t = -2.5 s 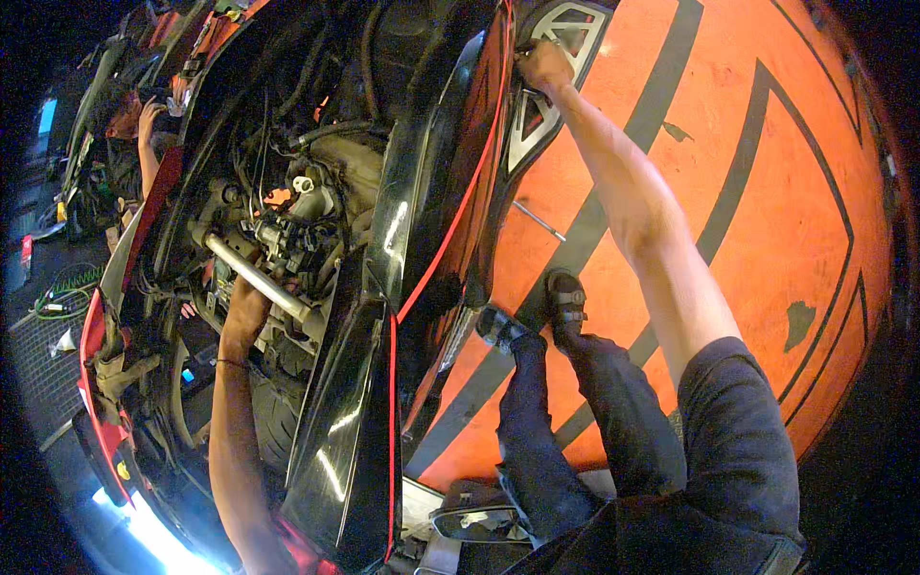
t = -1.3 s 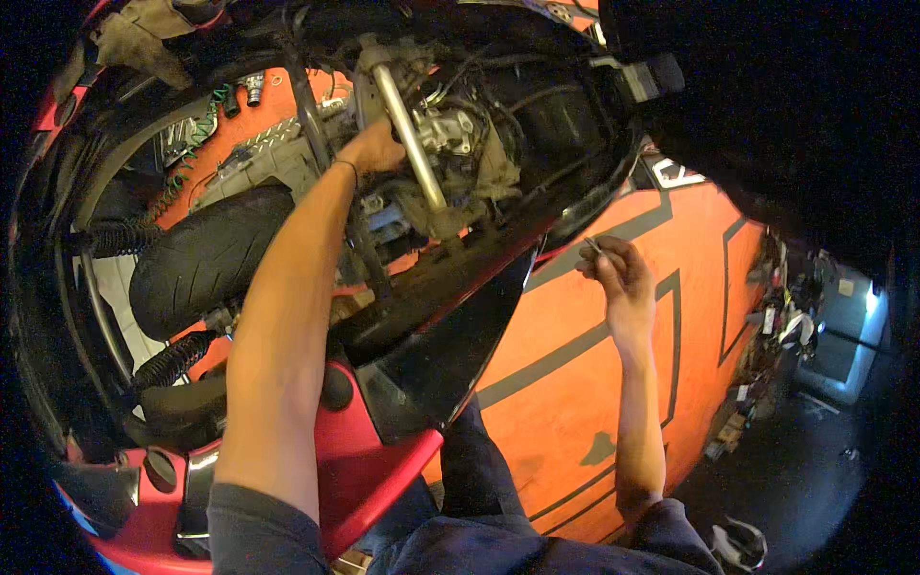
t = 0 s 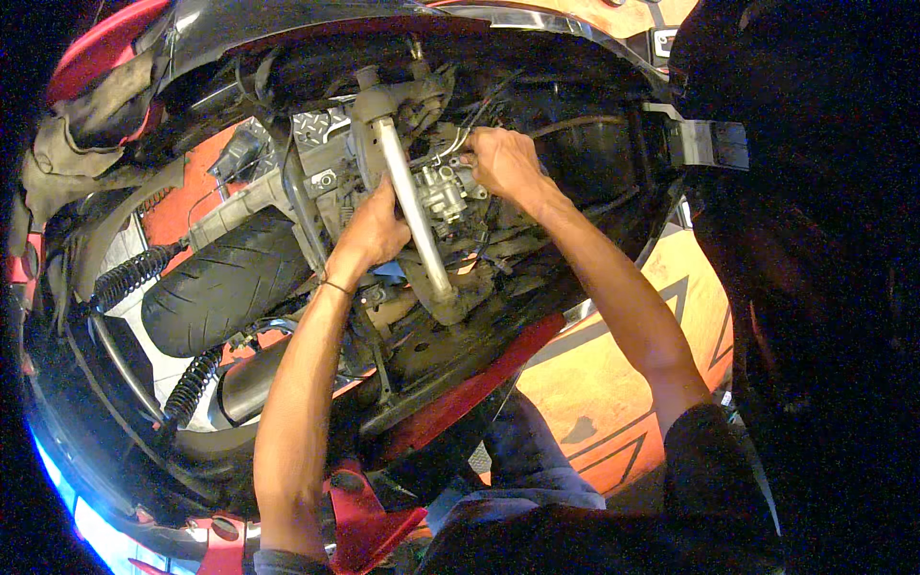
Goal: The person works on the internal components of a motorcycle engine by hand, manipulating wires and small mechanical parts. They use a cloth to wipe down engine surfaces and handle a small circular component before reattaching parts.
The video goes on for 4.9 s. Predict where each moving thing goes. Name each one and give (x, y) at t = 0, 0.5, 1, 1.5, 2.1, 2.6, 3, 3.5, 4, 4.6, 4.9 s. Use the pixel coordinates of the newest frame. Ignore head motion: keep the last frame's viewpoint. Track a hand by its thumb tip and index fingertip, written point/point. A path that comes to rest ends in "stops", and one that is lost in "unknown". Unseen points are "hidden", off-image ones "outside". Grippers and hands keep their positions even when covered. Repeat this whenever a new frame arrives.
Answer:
silver throttle body: (441, 191) (439, 193) (437, 194) (439, 194) (442, 194) (449, 199) (450, 203) (459, 209) stops
left hand: (413, 220)/(401, 172) (413, 215)/(405, 182) (409, 224)/(397, 173) (413, 222)/(404, 175) (418, 223)/(402, 180) (419, 215)/(411, 168) (421, 223)/(408, 172) (424, 236)/(407, 184) (422, 246)/(406, 183) stops
right hand: (467, 158)/(469, 148) (457, 162)/(470, 152) (454, 158)/(454, 155) (468, 168)/(478, 162) (471, 161)/(477, 163) (463, 169)/(490, 168) (470, 173)/(491, 168) (480, 183)/(492, 177) (496, 182)/(508, 190) (488, 178)/(498, 185) (489, 178)/(497, 182)

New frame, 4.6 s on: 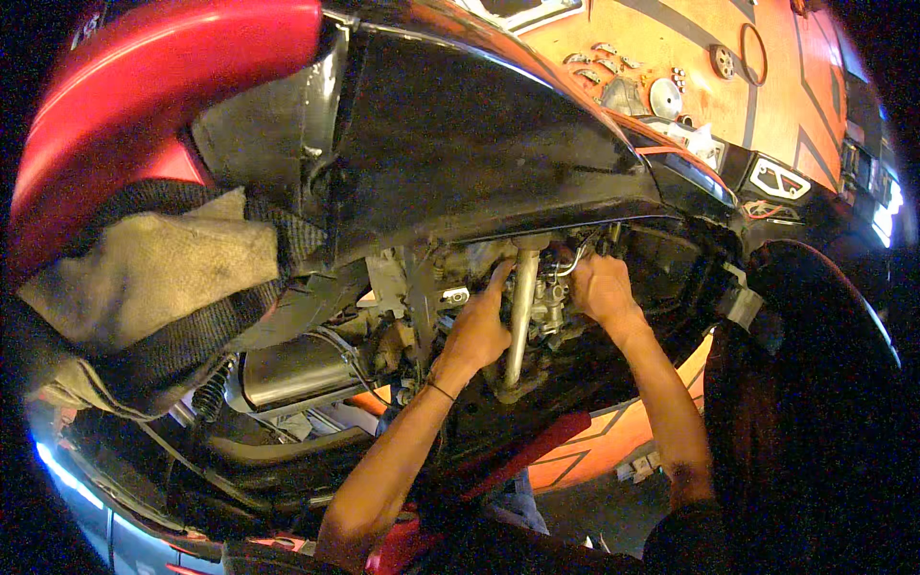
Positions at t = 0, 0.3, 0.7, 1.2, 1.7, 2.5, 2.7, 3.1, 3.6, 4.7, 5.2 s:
silver throttle body: (548, 299) (547, 301) (549, 299) (549, 300) (547, 306) (549, 307) (550, 308) (548, 305) (547, 298) (541, 276) hidden
left hand: (504, 326)/(505, 260) (504, 325)/(503, 260) (509, 320)/(501, 263) (518, 314)/(504, 275) (508, 320)/(499, 281) (517, 321)/(509, 284) (508, 325)/(506, 287) (508, 321)/(506, 285) (505, 318)/(499, 282) (495, 280)/(505, 280) (466, 228)/(470, 222)
right hand: (574, 271)/(579, 278) (575, 272)/(580, 276) (574, 271)/(580, 275) (575, 277)/(576, 263) (562, 272)/(573, 260) (567, 272)/(575, 268) (566, 271)/(576, 260) (562, 272)/(571, 261) (566, 272)/(573, 263) (570, 257)/(583, 244) (591, 347)/(587, 346)

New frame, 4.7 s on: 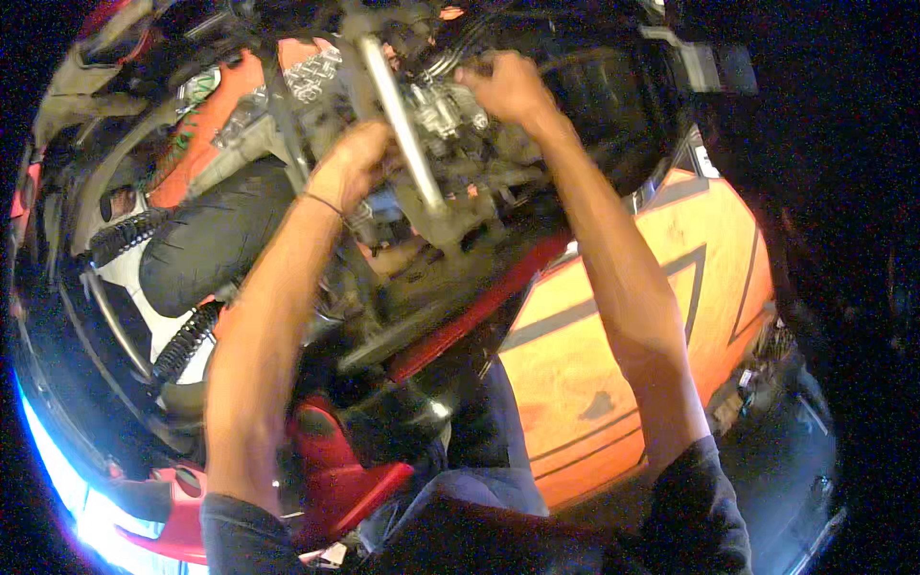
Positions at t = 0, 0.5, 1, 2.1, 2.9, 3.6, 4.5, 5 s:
left hand: (398, 128)/(411, 126) (357, 96)/(366, 97) (369, 101)/(378, 103) (407, 121)/(420, 118) (402, 130)/(416, 120) (396, 135)/(409, 122) stops
right hand: (462, 76)/(481, 72) (594, 238)/(589, 242) (611, 143)/(617, 144) (500, 125)/(528, 93) (499, 112)/(500, 92) (490, 129)/(498, 92) (481, 128)/(499, 102) (477, 137)/(484, 114)

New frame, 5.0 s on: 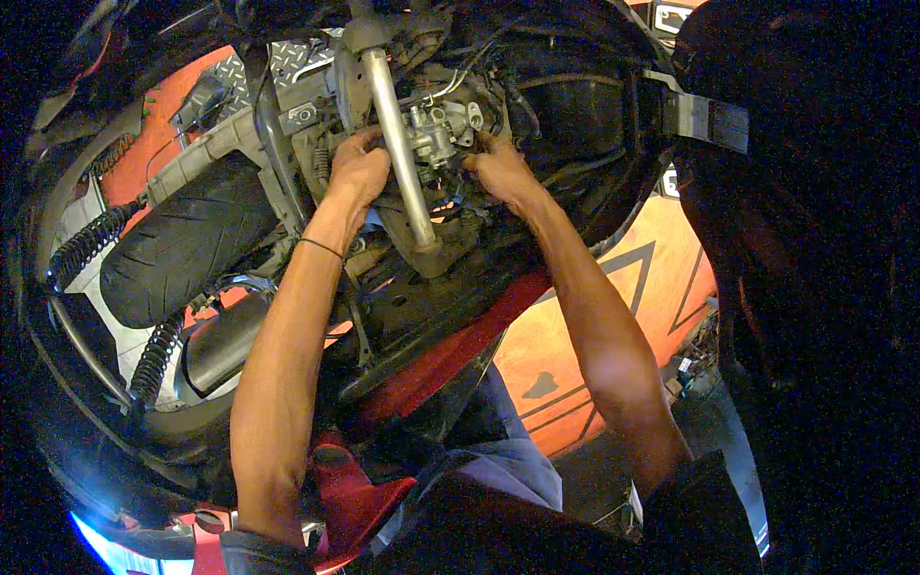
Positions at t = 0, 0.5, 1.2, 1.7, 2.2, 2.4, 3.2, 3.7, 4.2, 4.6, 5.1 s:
silver throttle body: (437, 134) (427, 131) (450, 137) (444, 152) (442, 160) (443, 161) (444, 156) (442, 157) (448, 156) (444, 156) (451, 153)
small metal bolt: hidden hidden hidden hidden hidden (522, 166) (480, 163) hidden hidden hidden hidden
left hand: (386, 148)/(392, 134) (380, 149)/(382, 133) (406, 153)/(411, 137) (404, 163)/(393, 143) (392, 185)/(387, 156) (398, 181)/(393, 156) (392, 179)/(392, 155) (393, 181)/(394, 152) (399, 174)/(394, 155) (398, 175)/(393, 151) (400, 168)/(399, 147)
right hand: (463, 159)/(469, 132) (466, 149)/(483, 120) (489, 144)/(482, 105) (483, 158)/(472, 115) (493, 164)/(498, 125) (525, 166)/(524, 153) (490, 178)/(486, 163) (493, 183)/(479, 160) (485, 182)/(483, 158) (480, 178)/(480, 170) (482, 175)/(483, 174)

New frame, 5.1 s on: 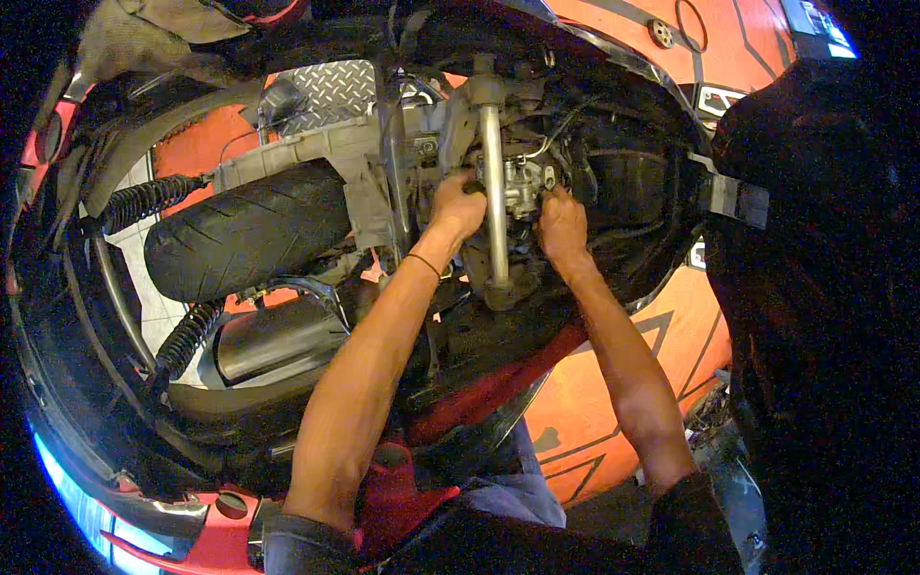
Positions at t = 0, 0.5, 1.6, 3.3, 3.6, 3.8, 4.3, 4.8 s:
silver throttle body: (523, 188) (517, 188) (508, 181) hidden hidden (512, 172) (519, 187) (513, 190)
slim metal socket wrench: hidden hidden hidden hidden hidden (649, 337) (619, 272) (557, 216)
left hand: (479, 195)/(476, 177) (473, 198)/(472, 181) (463, 185)/(478, 180) (440, 135)/(438, 138) (445, 155)/(440, 156) (460, 158)/(452, 159) (470, 187)/(452, 170) (473, 199)/(461, 179)
right hand: (544, 212)/(544, 211) (542, 215)/(546, 204) (531, 202)/(541, 199) (592, 224)/(596, 224) (617, 256)/(617, 255) (630, 333)/(630, 329) (611, 273)/(618, 258) (552, 220)/(556, 208)

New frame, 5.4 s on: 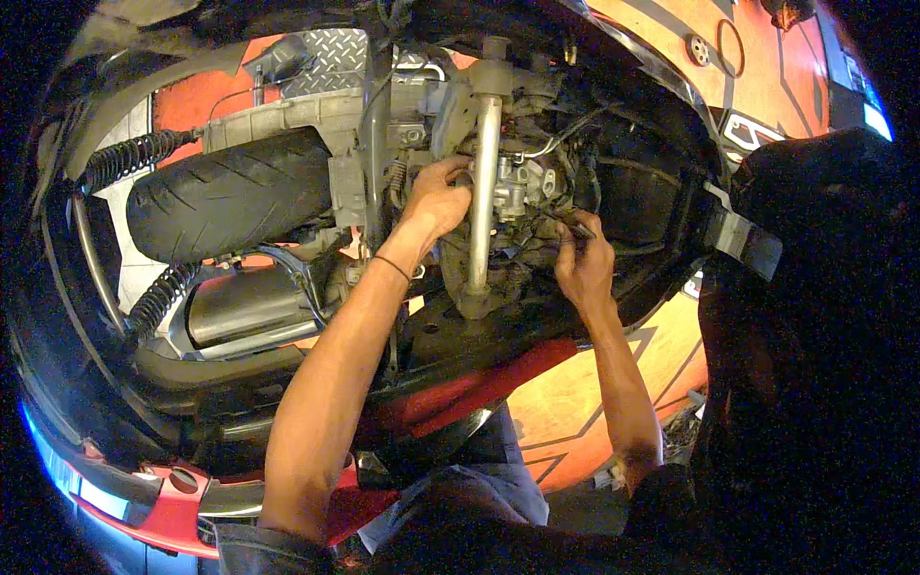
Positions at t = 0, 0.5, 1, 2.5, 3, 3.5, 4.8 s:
silver throttle body: (519, 185) (509, 189) (509, 190) (500, 187) stops
slim metal socket wrench: (562, 221) (554, 240) (538, 233) (513, 238) (528, 237) (543, 244) (516, 228)
right hand: (560, 229)/(565, 214) (564, 239)/(559, 216) (546, 245)/(534, 219) (536, 251)/(522, 230) (535, 245)/(535, 235) (538, 245)/(539, 227) (527, 247)/(501, 225)

